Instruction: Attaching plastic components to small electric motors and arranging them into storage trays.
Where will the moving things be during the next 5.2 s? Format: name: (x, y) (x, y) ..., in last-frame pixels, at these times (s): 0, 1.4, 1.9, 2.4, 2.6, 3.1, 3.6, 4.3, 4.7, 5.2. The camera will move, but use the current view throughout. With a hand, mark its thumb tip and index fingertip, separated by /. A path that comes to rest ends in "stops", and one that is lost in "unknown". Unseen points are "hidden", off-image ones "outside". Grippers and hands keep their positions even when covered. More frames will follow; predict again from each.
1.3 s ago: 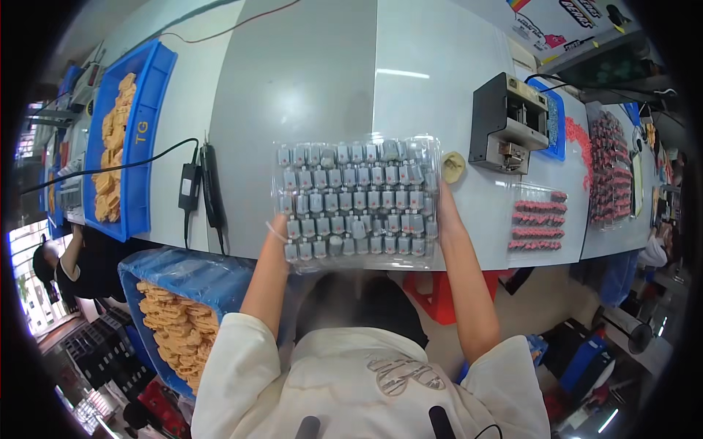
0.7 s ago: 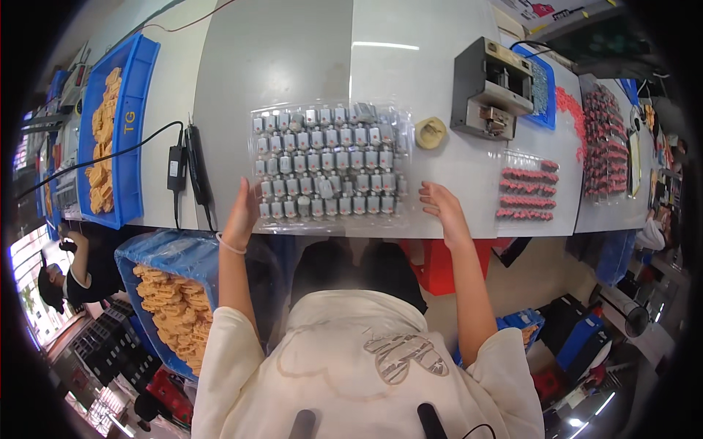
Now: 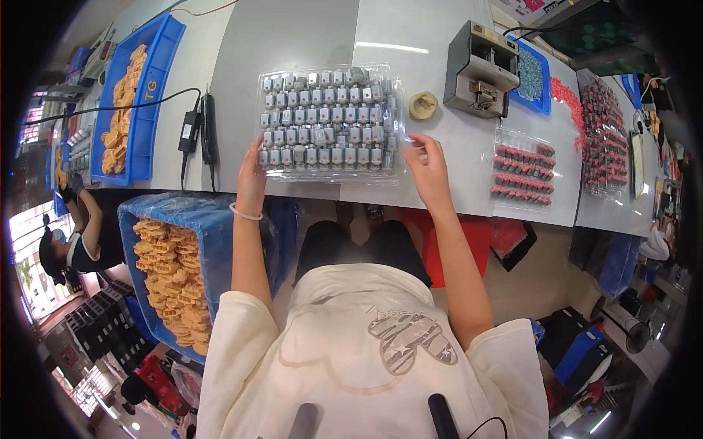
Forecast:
clear plastic tray of silver motors: (327, 124) (327, 108) (340, 119) (334, 135) (336, 131) (319, 127) (336, 131) stops
left hand: (251, 146)/(265, 135) (301, 27)/(317, 44) (386, 52)/(384, 65) (409, 90)/(401, 100) (331, 59)/(335, 59) (231, 129)/(262, 130) (253, 121)/(276, 124) (250, 133)/(260, 126) (329, 189)/(353, 171) (349, 202)/(364, 177)
right hand: (407, 152)/(408, 141) (416, 118)/(408, 119) (387, 168)/(369, 159) (358, 202)/(357, 193) (396, 212)/(393, 205) (412, 202)/(413, 195) (386, 170)/(388, 154) (385, 194)/(383, 170) (381, 198)/(382, 173) (379, 192)/(380, 177)

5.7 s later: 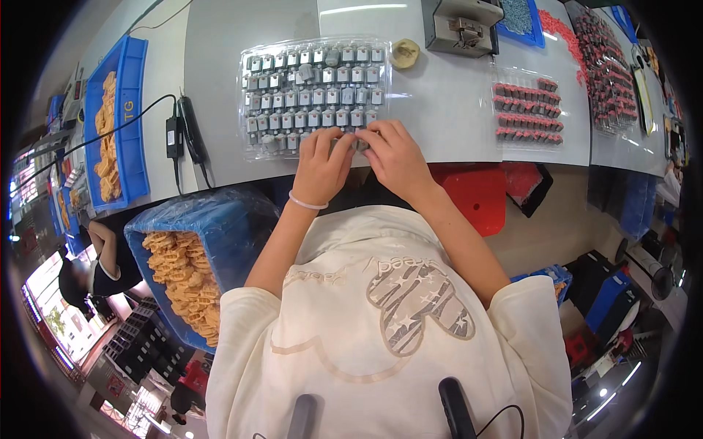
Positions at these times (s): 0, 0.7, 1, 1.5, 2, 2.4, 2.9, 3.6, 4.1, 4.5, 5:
bunch of small silver motors: hidden (314, 172) (336, 189) (310, 206) (301, 188) (304, 184) (304, 183) (303, 183) (300, 204) (289, 214) (286, 194)
left hand: (347, 154)/(352, 135) (317, 135)/(323, 149) (328, 157)/(348, 171) (299, 182)/(315, 187) (291, 168)/(303, 165) (295, 165)/(309, 162) (294, 165)/(309, 160) (294, 163)/(310, 161) (293, 172)/(321, 179) (284, 190)/(301, 192) (281, 176)/(290, 173)
right hand: (373, 153)/(367, 137) (378, 151)/(371, 139) (374, 152)/(375, 133) (320, 151)/(311, 137) (320, 157)/(305, 138) (322, 153)/(312, 147) (322, 155)/(310, 146) (323, 156)/(319, 144) (305, 198)/(289, 189) (297, 157)/(286, 135) (295, 155)/(289, 139)

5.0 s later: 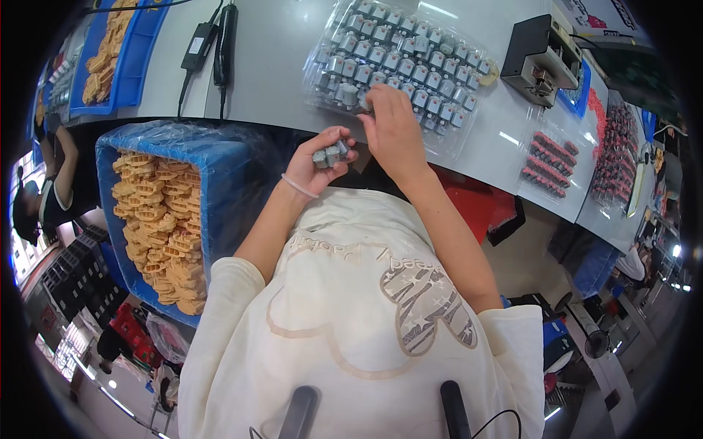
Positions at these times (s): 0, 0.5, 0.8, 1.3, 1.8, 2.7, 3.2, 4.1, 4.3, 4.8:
bunch of small silver motors: (331, 155) (335, 142) (335, 143) (355, 156) (471, 190) (483, 113) (488, 113) (490, 109) stops
left hand: (334, 133)/(344, 133) (338, 119)/(349, 118) (337, 120)/(349, 119) (350, 124)/(371, 133) (472, 161)/(481, 181) (487, 128)/(493, 113) (486, 133)/(497, 110) (493, 134)/(498, 120) (494, 136)/(500, 123) (502, 135)/(510, 126)
right hand: (365, 118)/(373, 98) (365, 117)/(368, 101) (373, 121)/(370, 107) (384, 154)/(383, 129) (472, 220)/(491, 198) (540, 195)/(542, 186) (583, 142)/(583, 138) (588, 113)/(586, 115) (588, 117)/(587, 116) (590, 120)/(588, 120)

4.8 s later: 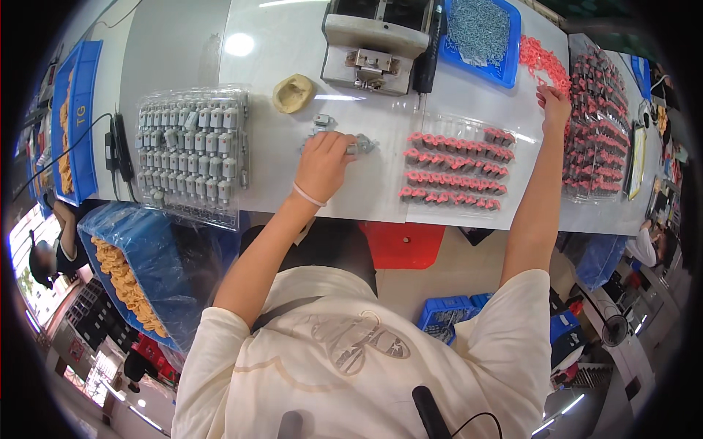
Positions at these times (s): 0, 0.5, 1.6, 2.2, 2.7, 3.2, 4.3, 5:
small silver motor: hidden (324, 128) (305, 179) (326, 215) (338, 306) (297, 335) (306, 325) (302, 334)
pink plastic component: hidden hidden hidden hidden (357, 326) (297, 349) (311, 332) (309, 343)
left hand: (351, 157)/(355, 144) (331, 137)/(330, 124) (311, 184)/(312, 171) (327, 224)/(332, 199) (357, 312)/(349, 265) (316, 337)/(312, 306) (330, 332)/(317, 275) (313, 333)/(312, 314)
right hand: (543, 85)/(541, 86) (553, 88)/(551, 84) (540, 90)/(543, 85) (539, 84)/(540, 85) (401, 298)/(398, 286) (339, 333)/(328, 327) (326, 331)/(335, 306) (314, 338)/(319, 326)

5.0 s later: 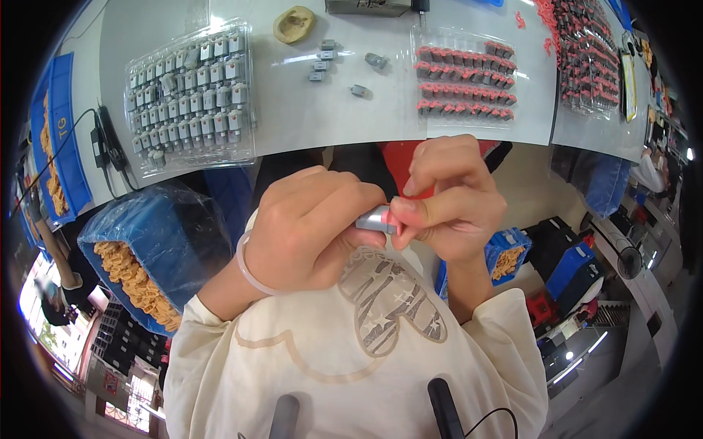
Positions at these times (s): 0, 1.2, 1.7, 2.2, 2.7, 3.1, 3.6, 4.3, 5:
small silver motor: (375, 221) (493, 47) stops
small silver motor: (359, 91) (361, 106) (352, 113) (353, 102) (393, 132) (359, 121) (344, 154) (360, 199) (397, 141)
pink plastic component: (392, 222) (491, 41) stops
pink plastic component: hidden (522, 20) (518, 24) (501, 24) (402, 121) (381, 44) stops
pink plastic component: hidden hidden hidden hidden hidden (515, 19) (367, 134) (375, 199) (405, 146)
left hand: (378, 233)/(376, 203) (359, 116)/(365, 96) (349, 118)/(355, 108) (350, 109)/(358, 94) (395, 150)/(400, 129) (359, 138)/(367, 115) (352, 180)/(354, 139) (381, 211)/(338, 177) (382, 147)/(368, 138)
right hand: (383, 238)/(393, 208) (486, 47)/(488, 41) (519, 27)/(527, 33) (514, 29)/(510, 27) (424, 100)/(418, 90) (521, 31)/(515, 26) (399, 178)/(389, 171) (386, 216)/(388, 190) (398, 152)/(395, 125)

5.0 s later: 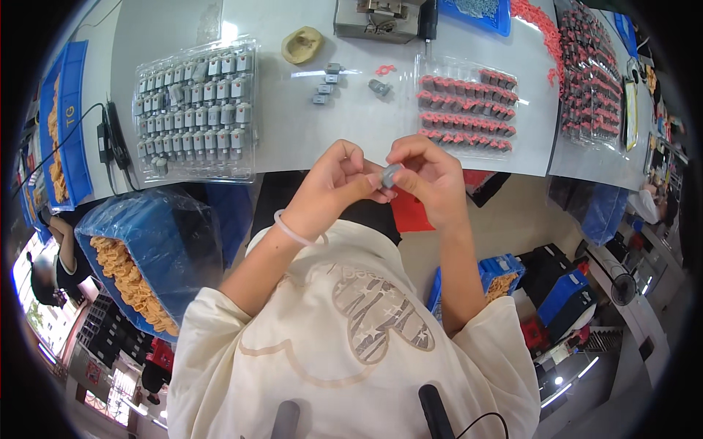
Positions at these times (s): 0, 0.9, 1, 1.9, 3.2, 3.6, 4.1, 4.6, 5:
small silver motor: (390, 176) (480, 81) stops
small silver motor: (380, 88) (370, 93) (370, 93) (353, 102) (342, 101) (342, 134) (353, 130) (367, 152) (355, 176)
pink plastic component: (397, 182) hidden hidden (478, 70) stops
pink plastic component: hidden hidden hidden hidden hidden (541, 83) (476, 110) (394, 155) (375, 173)
left hand: (376, 179)/(364, 168) (368, 106)/(381, 92) (366, 105)/(377, 91) (353, 111)/(355, 96) (347, 113)/(345, 96) (349, 149)/(348, 131) (354, 145)/(351, 112) (362, 165)/(360, 135) (353, 187)/(355, 155)
right hand: (391, 185)/(391, 157) (481, 79)/(480, 71) (485, 76)/(483, 67) (539, 80)/(545, 76) (549, 88)/(554, 83) (545, 83)/(547, 78) (489, 103)/(482, 104) (398, 169)/(400, 153) (388, 181)/(392, 162)

